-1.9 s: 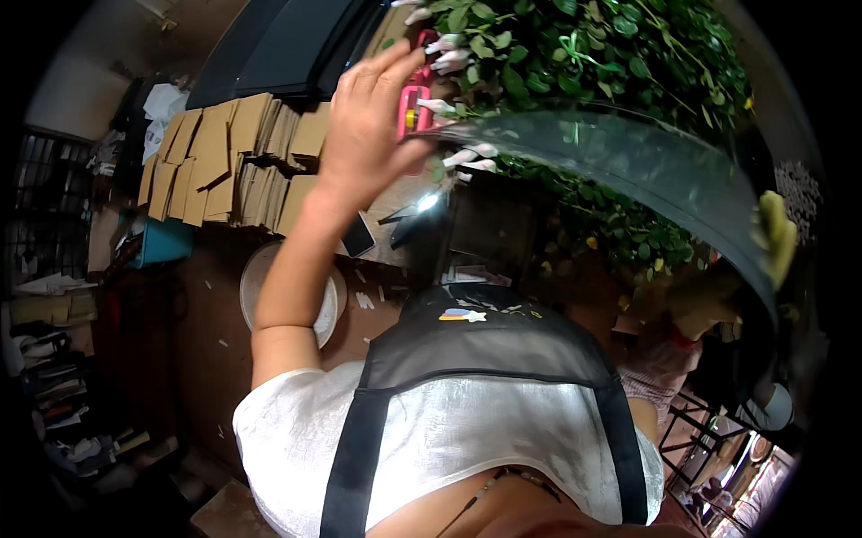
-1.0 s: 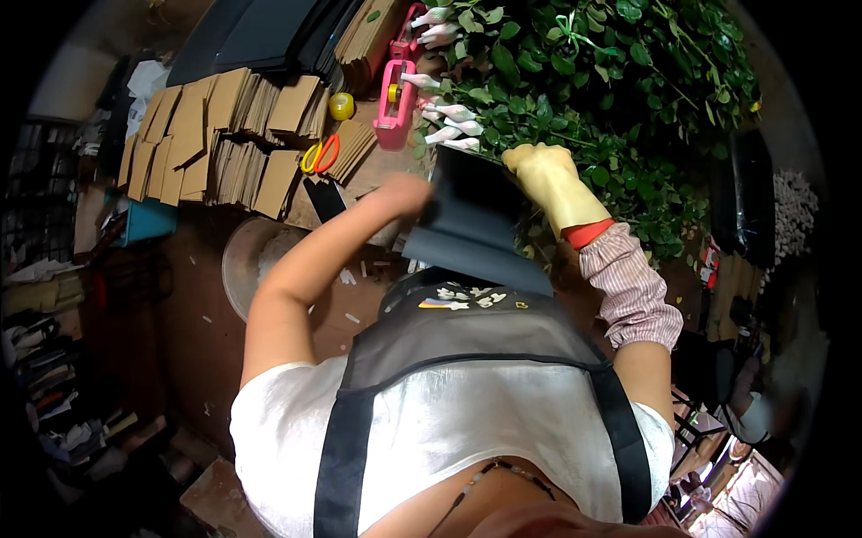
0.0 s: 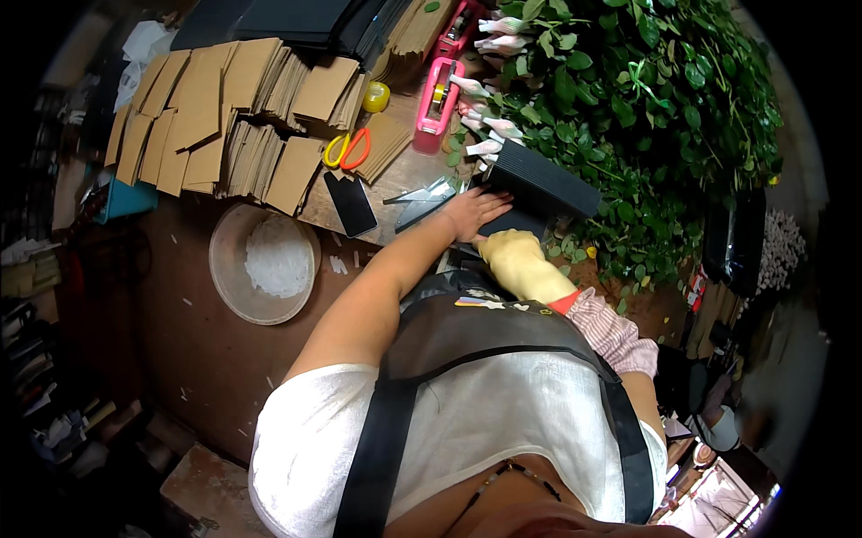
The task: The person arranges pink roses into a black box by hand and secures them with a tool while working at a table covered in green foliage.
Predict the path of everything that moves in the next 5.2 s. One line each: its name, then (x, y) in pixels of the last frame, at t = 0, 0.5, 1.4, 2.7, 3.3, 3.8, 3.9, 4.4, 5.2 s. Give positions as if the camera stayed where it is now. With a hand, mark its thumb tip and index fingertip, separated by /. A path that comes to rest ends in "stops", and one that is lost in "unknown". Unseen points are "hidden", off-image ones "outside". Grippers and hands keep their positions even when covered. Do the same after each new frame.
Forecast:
black corrugated wrapping sheet: (523, 208) (546, 189) hidden (526, 217) stops
brown cardboard piece: hidden hidden hidden (458, 216) (477, 242) (493, 216) (495, 215) (489, 217) (482, 218)
brown cardboard piece: hidden hidden hidden (405, 174) (378, 203) stops
brown cardboard piece: hidden hidden hidden (492, 218) (491, 215) (367, 146) (368, 149) (362, 151) (362, 151)
brown cardboard piece: hidden hidden hidden hidden hidden (474, 215) (476, 215) (474, 214) (387, 169)
left hand: (485, 237)/(508, 206) (499, 218)/(515, 196) unknown
right hand: (489, 268)/(489, 245) (372, 143)/(353, 126) (390, 190)/(386, 189) (497, 237)/(491, 238) (490, 234)/(487, 239) (491, 231)/(492, 243) stops

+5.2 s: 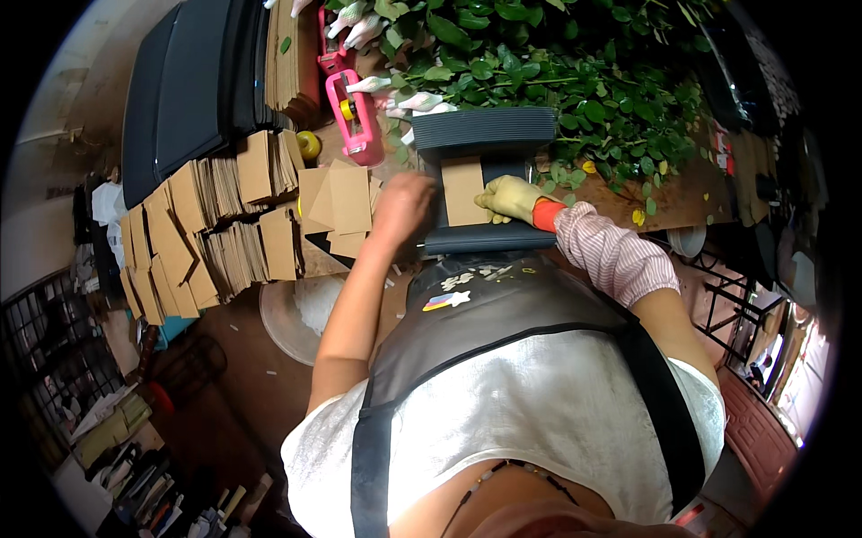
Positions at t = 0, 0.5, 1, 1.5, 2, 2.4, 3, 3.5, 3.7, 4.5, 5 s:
bunch of pink roses: hidden hidden hidden hidden hidden hidden (582, 173) (555, 188) (555, 191) (549, 202) (550, 204)
left hand: (427, 193)/(424, 182) (446, 219)/(462, 191) (450, 221)/(463, 190) (453, 221)/(461, 190) (464, 217)/(470, 187) (464, 215)/(472, 185) (443, 183)/(447, 175) (459, 196)/(461, 172) (461, 202)/(467, 170) (467, 194)/(466, 177) (464, 189)/(465, 182)
right hand: (477, 198)/(488, 212) (481, 249)/(470, 225) (560, 139)/(569, 131) outside unknown

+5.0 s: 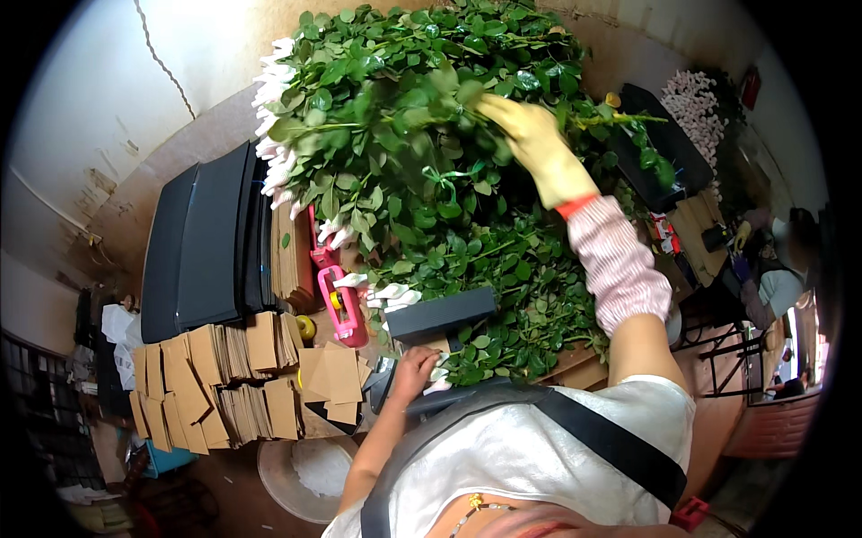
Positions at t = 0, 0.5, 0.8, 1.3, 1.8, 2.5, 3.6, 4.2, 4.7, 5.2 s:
long-stemmed pink rose: (458, 114) (545, 318) (536, 315) (519, 330) (519, 335) (524, 331) (524, 334) hidden hidden hidden
long-stemmed pink rose: hidden hidden hidden (418, 69) (408, 59) (396, 69) (442, 143) (479, 233) (511, 321) (515, 335)
long-stemmed pink rose: hidden hidden hidden hidden hidden hidden hidden (486, 113) (455, 145) (514, 325)
left hand: (437, 359)/(437, 353) (431, 360)/(420, 338) (435, 360)/(421, 339) (436, 364)/(427, 349) (440, 365)/(428, 352) (440, 362)/(428, 349) (440, 359)/(430, 347) (441, 359)/(431, 345) (438, 359)/(427, 345) (442, 359)/(428, 337)
right hand: (505, 123)/(485, 105) (578, 305)/(564, 298) (570, 306)/(559, 299) (445, 93)/(427, 70) (453, 65)/(432, 51) (441, 51)/(425, 37) (442, 80)/(435, 77) (533, 174)/(508, 161) (497, 95)/(476, 90) (550, 318)/(547, 317)

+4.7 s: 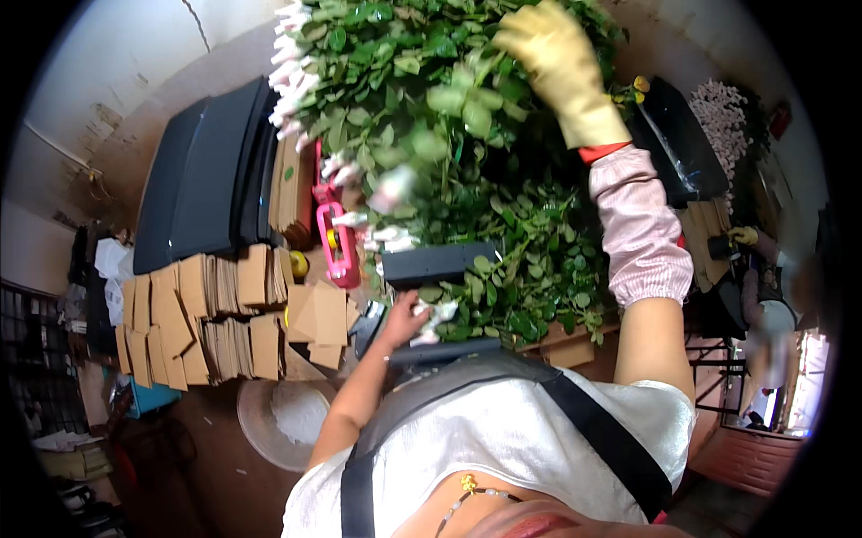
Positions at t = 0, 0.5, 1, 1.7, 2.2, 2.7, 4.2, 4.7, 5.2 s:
bunch of pink roses: (505, 316) (514, 321) (519, 315) (535, 302) (530, 299) stops
long-stemmed pink rose: (478, 94) (513, 289) (511, 258) (513, 279) (516, 272) (517, 276) hidden hidden hidden
white foam net sleeves: hidden hidden hidden hidden (427, 323) (422, 326) (425, 331) (380, 350) (403, 358)
left hand: (431, 312)/(422, 297) (435, 313)/(424, 289) (437, 309)/(425, 287) (435, 310)/(426, 291) (421, 293)/(414, 297) (396, 302)/(387, 304) (415, 326)/(404, 335) (386, 325)/(381, 333) (409, 333)/(412, 340)
right hand: (528, 53)/(507, 45) (549, 287)/(546, 286) (552, 245)/(520, 226) (444, 310)/(447, 295) (446, 292)/(455, 288) (449, 295)/(455, 294) (453, 323)/(453, 295) (452, 315)/(452, 294) (451, 338)/(452, 332)

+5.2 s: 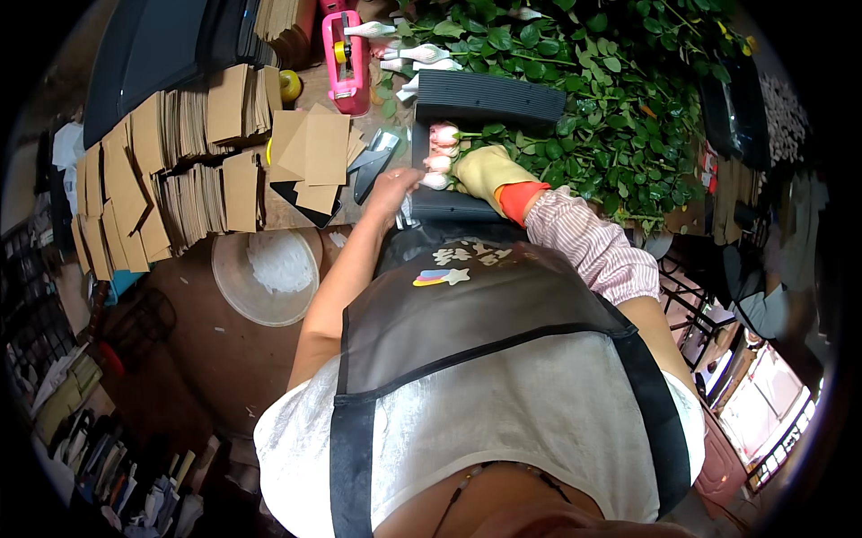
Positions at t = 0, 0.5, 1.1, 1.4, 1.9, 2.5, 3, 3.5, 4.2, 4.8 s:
white foam net sleeves: (408, 204) (319, 264) hidden hidden hidden hidden hidden hidden hidden hidden
left hand: (420, 175)/(421, 185) (307, 250)/(306, 256) (441, 182)/(422, 140) (440, 192)/(431, 146) (445, 178)/(434, 152) (446, 176)/(426, 136) (447, 160)/(426, 140) (446, 159)/(422, 132) (443, 143)/(425, 131) (440, 146)/(423, 130)
right hand: (469, 189)/(470, 182) (469, 186)/(473, 182) (460, 186)/(460, 181) (462, 177)/(470, 165) (461, 163)/(464, 160) (460, 154)/(464, 148) (460, 156)/(464, 157) (456, 143)/(458, 138) (462, 132)/(460, 131) (426, 132)/(450, 127)

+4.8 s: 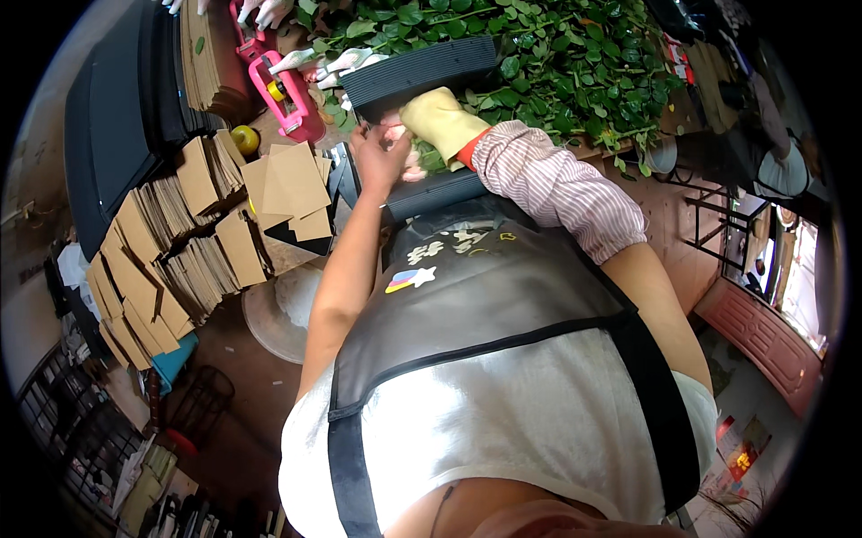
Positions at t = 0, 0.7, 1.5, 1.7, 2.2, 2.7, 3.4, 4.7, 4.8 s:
black corrugated wrapping sheet: hidden hidden hidden hidden hidden hidden (109, 130) (425, 87) (427, 88)
bunch of pink roses: (525, 108) (535, 100) (519, 102) (523, 99) (515, 103) (524, 95) (518, 104) (576, 90) (576, 90)
left hand: (408, 137)/(386, 129) (413, 135)/(388, 131) (409, 139)/(376, 135) (409, 140)/(371, 136) (411, 139)/(372, 134) (426, 162)/(371, 130) (230, 120)/(223, 116) (382, 143)/(375, 159) (390, 151)/(376, 169)
right hand: (388, 129)/(411, 115) (420, 130)/(410, 120) (438, 162)/(437, 147) (434, 166)/(437, 153) (417, 178)/(420, 166) (430, 149)/(439, 138) (431, 150)/(421, 136) (495, 117)/(501, 106) (458, 138)/(445, 126)

